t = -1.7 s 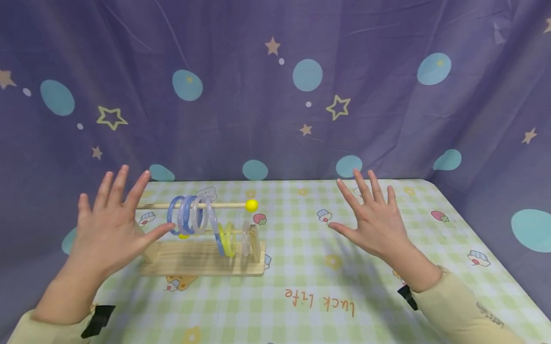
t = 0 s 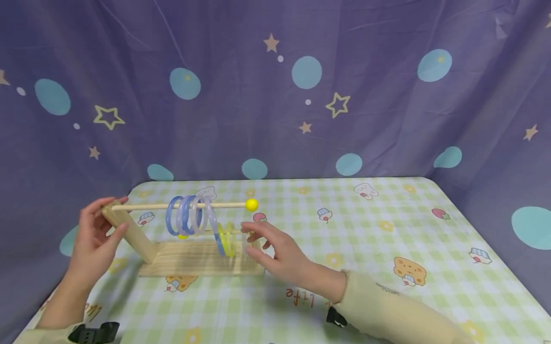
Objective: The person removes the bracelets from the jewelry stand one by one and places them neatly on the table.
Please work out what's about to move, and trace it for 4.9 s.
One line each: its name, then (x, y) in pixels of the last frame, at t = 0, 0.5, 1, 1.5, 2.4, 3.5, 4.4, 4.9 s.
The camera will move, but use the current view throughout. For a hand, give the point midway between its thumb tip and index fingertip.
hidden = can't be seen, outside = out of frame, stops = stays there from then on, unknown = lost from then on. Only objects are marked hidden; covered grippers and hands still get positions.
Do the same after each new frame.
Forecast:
pale lavender bracelet: (212, 217) (212, 217) (210, 216) (213, 216) (234, 215) (267, 193) (286, 204) (289, 210)
right hand: (238, 238) (211, 230) (201, 226) (203, 226) (225, 222) (267, 197) (284, 191) (284, 196)

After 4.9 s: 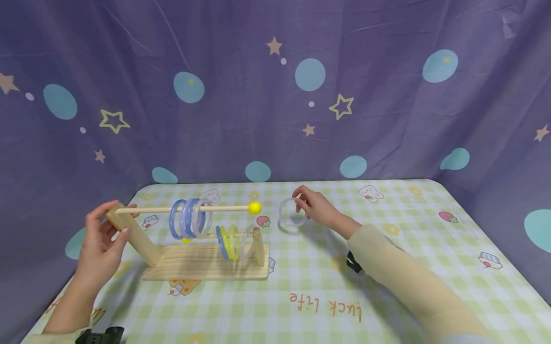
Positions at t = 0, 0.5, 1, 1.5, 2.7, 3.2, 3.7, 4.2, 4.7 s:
right hand: (287, 199) (288, 200) (292, 208) (293, 206) (277, 215) (248, 236) (214, 244) (196, 239) (197, 236)

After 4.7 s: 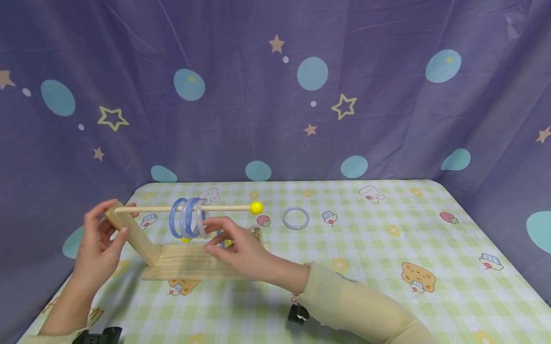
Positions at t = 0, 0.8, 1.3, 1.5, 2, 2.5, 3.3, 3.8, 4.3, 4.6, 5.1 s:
translucent white bracelet: (202, 218) (223, 219) (240, 222) (244, 221) (247, 218) (261, 206) (313, 185) (321, 190) (324, 198) (325, 203) (326, 210)
right hand: (198, 236) (217, 231) (233, 231) (238, 231) (248, 225) (264, 212) (317, 187) (325, 186) (324, 189) (323, 194) (323, 199)

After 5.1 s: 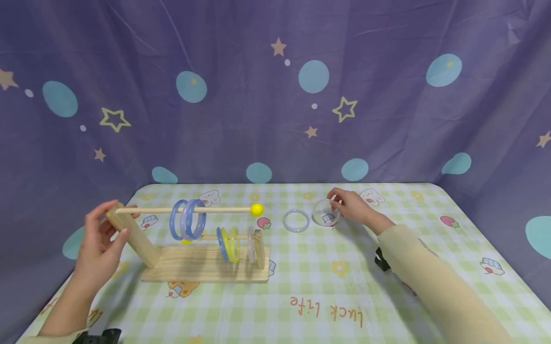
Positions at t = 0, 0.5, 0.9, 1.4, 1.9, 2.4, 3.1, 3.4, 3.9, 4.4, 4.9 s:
right hand: (323, 202) (325, 208) (322, 211) (320, 211) (318, 206) (306, 211) (263, 237) (240, 243) (208, 242) (187, 242) (189, 243)

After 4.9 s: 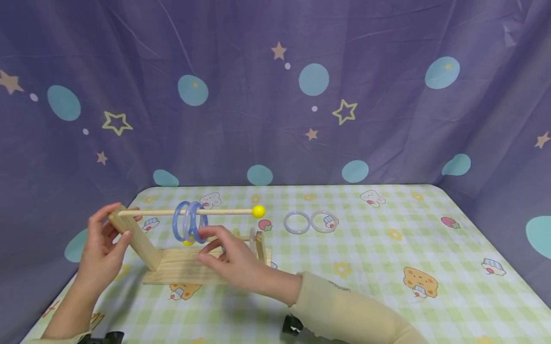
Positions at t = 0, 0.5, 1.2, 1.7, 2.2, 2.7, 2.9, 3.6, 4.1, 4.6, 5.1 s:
blue bracelet: (199, 223) (213, 225) (235, 222) (251, 219) (280, 205) (304, 207) (315, 214) (354, 204) (358, 214) (357, 216) (356, 221)
right hand: (191, 244) (206, 241) (227, 236) (243, 234) (273, 217) (309, 206) (318, 208) (354, 195) (356, 203) (354, 206) (352, 212)

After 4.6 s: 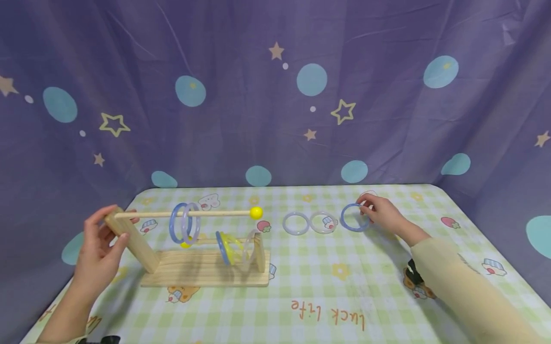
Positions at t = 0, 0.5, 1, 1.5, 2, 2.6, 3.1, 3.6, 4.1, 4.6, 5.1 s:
right hand: (353, 206) (352, 213) (349, 215) (346, 214) (346, 207) (314, 214) (277, 243) (233, 249) (198, 247) (180, 246) (189, 247)

